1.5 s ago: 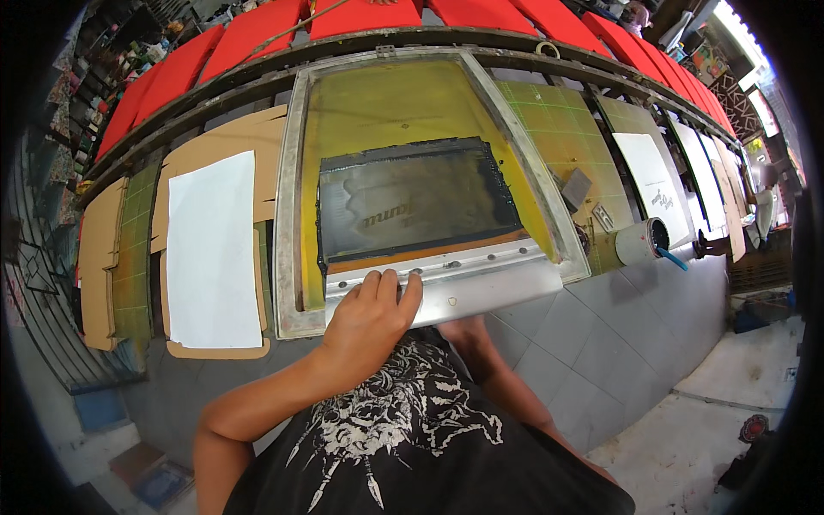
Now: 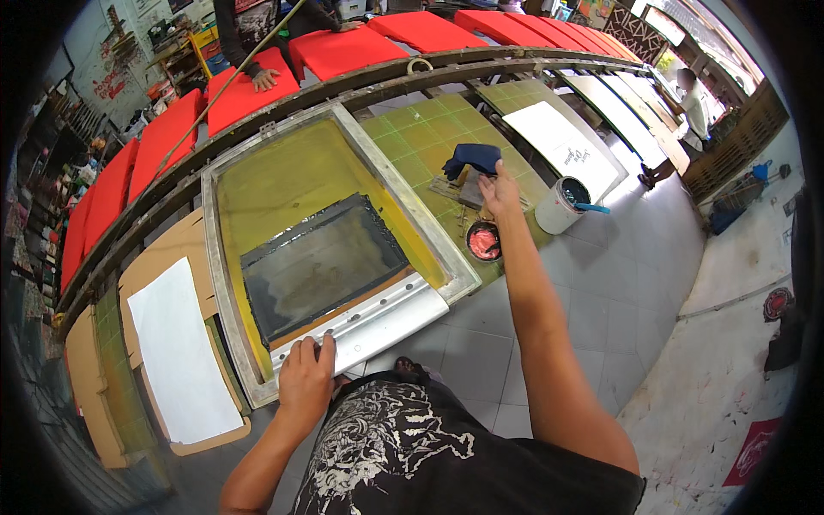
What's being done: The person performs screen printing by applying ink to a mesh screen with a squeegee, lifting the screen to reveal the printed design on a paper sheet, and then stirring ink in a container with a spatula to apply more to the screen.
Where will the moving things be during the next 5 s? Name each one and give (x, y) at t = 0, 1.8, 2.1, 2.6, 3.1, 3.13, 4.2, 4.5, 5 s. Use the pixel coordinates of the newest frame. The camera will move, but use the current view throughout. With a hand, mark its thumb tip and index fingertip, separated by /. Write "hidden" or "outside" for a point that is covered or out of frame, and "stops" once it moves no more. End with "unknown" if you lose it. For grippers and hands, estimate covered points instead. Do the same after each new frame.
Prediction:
aluminium screen frame with yellow mesh: (313, 229) (310, 236) (309, 248) (196, 346) (179, 350) (179, 349) (187, 337) stops
aluminium-handled squeegee: (364, 324) (211, 438) stops
left hand: (333, 379)/(328, 338) (259, 344)/(266, 359) (247, 373)/(264, 385) (166, 440)/(185, 444) (152, 433)/(171, 437) (152, 431)/(171, 436) (164, 419)/(174, 423) (164, 420)/(173, 421) (165, 432)/(176, 429)
right hand: (500, 160)/(489, 164) (452, 239)/(452, 250) (476, 268)/(473, 274) (325, 388)/(333, 396) (272, 376)/(286, 387) (270, 375)/(284, 387) (275, 369)/(290, 369) (294, 376)/(303, 363) (292, 385)/(293, 374)

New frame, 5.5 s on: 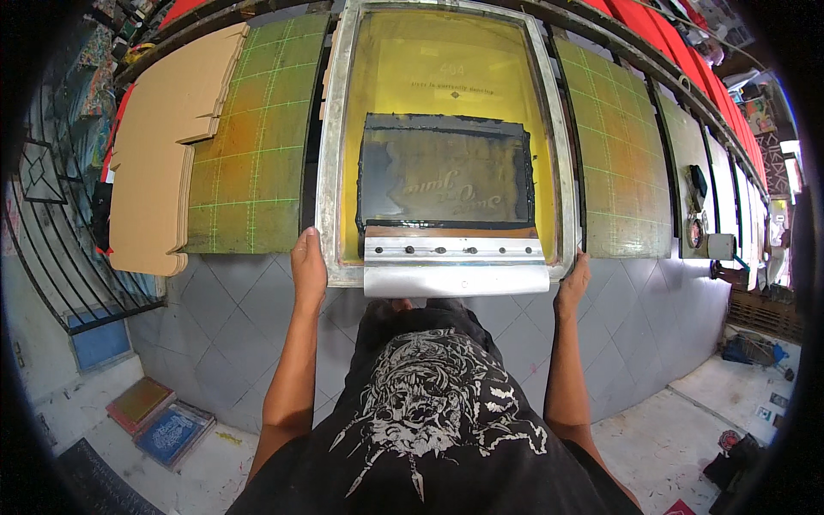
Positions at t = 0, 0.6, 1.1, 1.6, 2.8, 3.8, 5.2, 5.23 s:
aluminium-handled squeegee: (455, 264) (455, 264) (450, 257) (450, 205) (467, 215) (453, 142) (453, 138) (455, 133)
left hand: (310, 228)/(326, 229) (312, 227)/(322, 226) (312, 224)/(315, 218) (314, 235)/(306, 225) (397, 240)/(392, 219) (380, 160)/(372, 139) (383, 130)/(382, 109) (384, 126)/(382, 106)
right hand: (584, 255)/(568, 245) (578, 258)/(582, 245) (519, 282)/(518, 252) (526, 219)/(530, 192) (535, 217)/(542, 191) (525, 151)/(531, 126) (519, 171)/(534, 146) (520, 162)/(534, 137)

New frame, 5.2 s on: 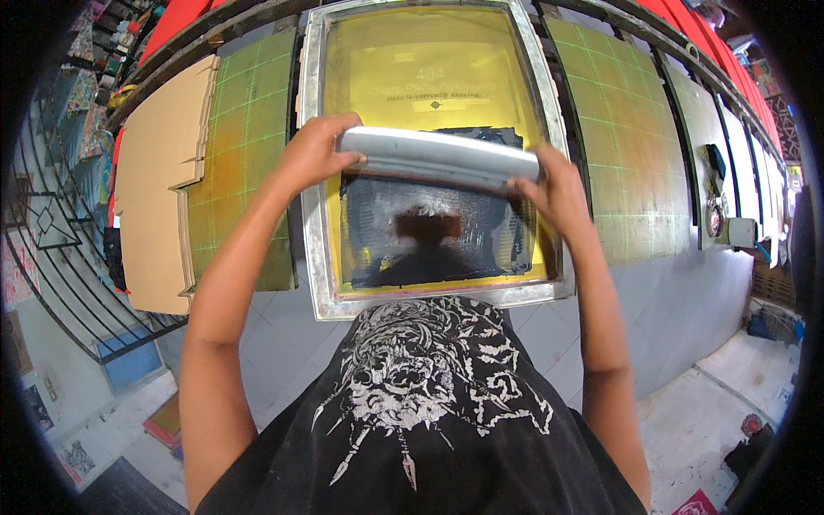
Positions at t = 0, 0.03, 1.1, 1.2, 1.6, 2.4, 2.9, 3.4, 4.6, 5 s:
aluminium-handled squeegee: (438, 156) (439, 150) (435, 134) (434, 138) (444, 253) (438, 165) (448, 268) (441, 216) (449, 279) (445, 273)
left hand: (361, 157)/(357, 135) (361, 153)/(357, 131) (349, 157)/(347, 142) (350, 160)/(349, 146) (355, 281)/(363, 262) (356, 191)/(363, 167) (361, 296)/(371, 273) (347, 242)/(353, 223) (373, 315)/(376, 294) (388, 327)/(380, 290)
right hand: (515, 184)/(530, 153) (515, 173)/(529, 142) (522, 145)/(511, 122) (517, 149)/(506, 126) (525, 268)/(517, 243) (518, 179)/(510, 158) (528, 274)/(521, 262) (528, 234)/(525, 212) (521, 297)/(520, 281) (505, 312)/(516, 281)

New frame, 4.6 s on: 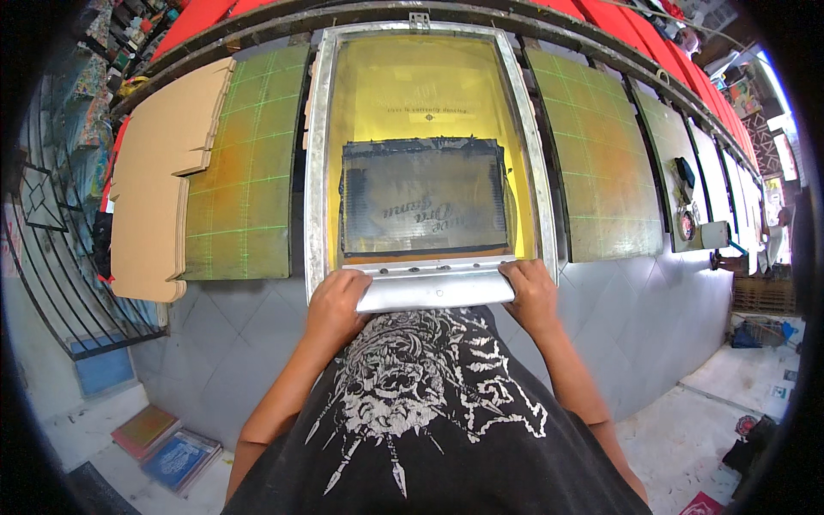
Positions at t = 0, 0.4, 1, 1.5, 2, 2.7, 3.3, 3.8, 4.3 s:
aluminium screen frame with yellow mesh: (422, 152) (422, 152) (422, 148) (516, 158) (613, 167) (604, 146) (614, 154) stops
aluminium-handled squeegee: (434, 285) (430, 279) (618, 261) stops
white paper sheet: hidden hidden hidden (388, 169) (388, 169) (388, 169) (388, 169) (388, 169) (413, 184)
left hand: (364, 305)/(369, 282) (378, 320)/(372, 280) (305, 248)/(303, 254) (380, 272)/(376, 271) (533, 244)/(520, 251) (542, 224)/(530, 233) (540, 228)/(527, 231) (527, 308)/(514, 302) (362, 285)/(340, 275)
right hand: (505, 289)/(504, 271) (490, 305)/(500, 272) (556, 228)/(547, 243) (625, 271)/(614, 269) (667, 268)/(657, 268) (660, 232)/(652, 236) (657, 231)/(649, 241) (664, 266)/(654, 260) (594, 340)/(582, 343)

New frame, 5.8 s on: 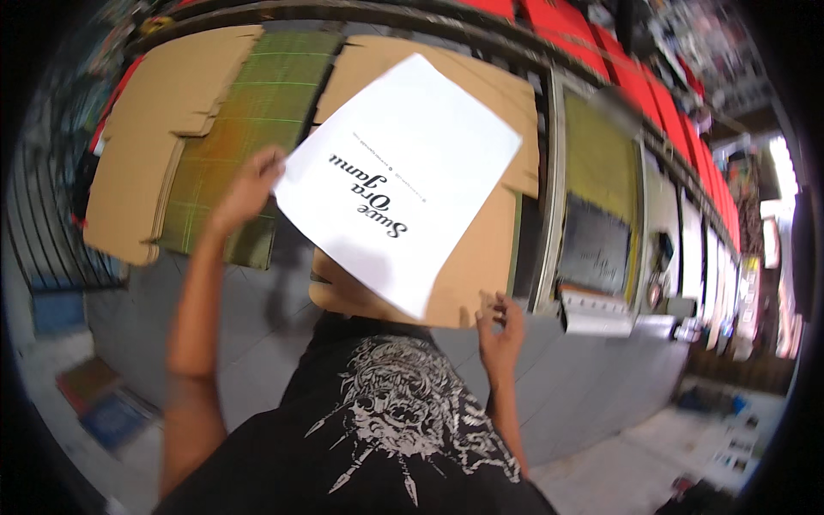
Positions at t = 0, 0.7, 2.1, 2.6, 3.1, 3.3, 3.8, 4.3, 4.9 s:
white paper sheet: (397, 184) (360, 111) (453, 122) (460, 115) (457, 116) (453, 116) (452, 115) (447, 124) (559, 282)
left hand: (284, 163)/(284, 170) outside (289, 60)/(299, 64) (302, 54)/(302, 64) (304, 53)/(301, 64) (302, 52)/(303, 62) (305, 51)/(308, 59) (305, 42)/(313, 44) (463, 319)/(479, 289)
right hand: (480, 316)/(496, 297) (521, 76)/(521, 49) (583, 191)/(574, 190) (579, 205)/(571, 194) (577, 208)/(569, 202) (575, 208)/(565, 204) (572, 209)/(564, 207) (568, 234)/(558, 237) (593, 434)/(591, 426)

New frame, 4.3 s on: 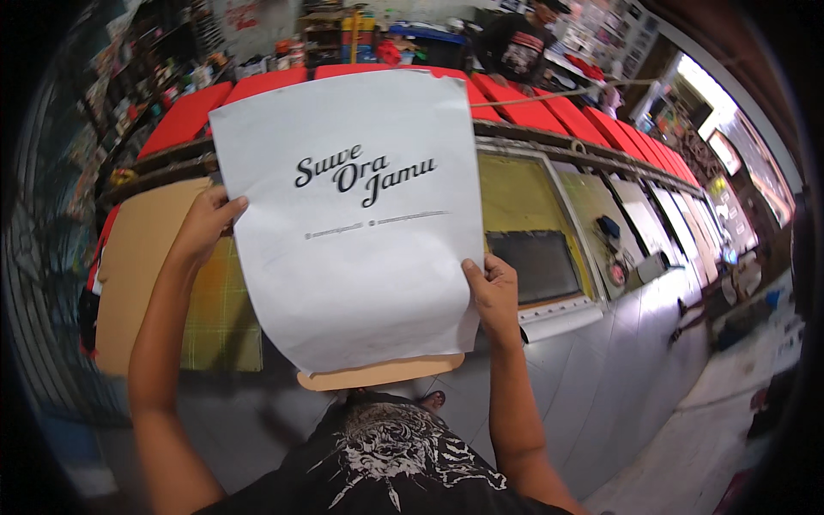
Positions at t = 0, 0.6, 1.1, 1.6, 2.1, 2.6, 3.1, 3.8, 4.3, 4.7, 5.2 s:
white paper sheet: (360, 225) (520, 316) (627, 434) (660, 421) (673, 383) (679, 338) (687, 301) (643, 241) stops
left hand: (243, 201)/(248, 200) (400, 348)/(406, 325) (570, 423)/(570, 422) (631, 395)/(633, 397) (646, 365)/(647, 366) (658, 335)/(658, 333) (669, 302)/(669, 299) (605, 357)/(598, 358) (523, 454)/(519, 459) (526, 424)/(521, 427) (480, 445)/(475, 449)
right hand: (461, 261)/(458, 267) (594, 403)/(590, 397) (624, 481)/(622, 479) (623, 487)/(620, 485) (627, 461)/(623, 462) (653, 409)/(644, 406) (675, 346)/(675, 341) (655, 285)/(656, 284) (648, 280)/(649, 287) (634, 284)/(643, 270) (633, 276)/(643, 269)

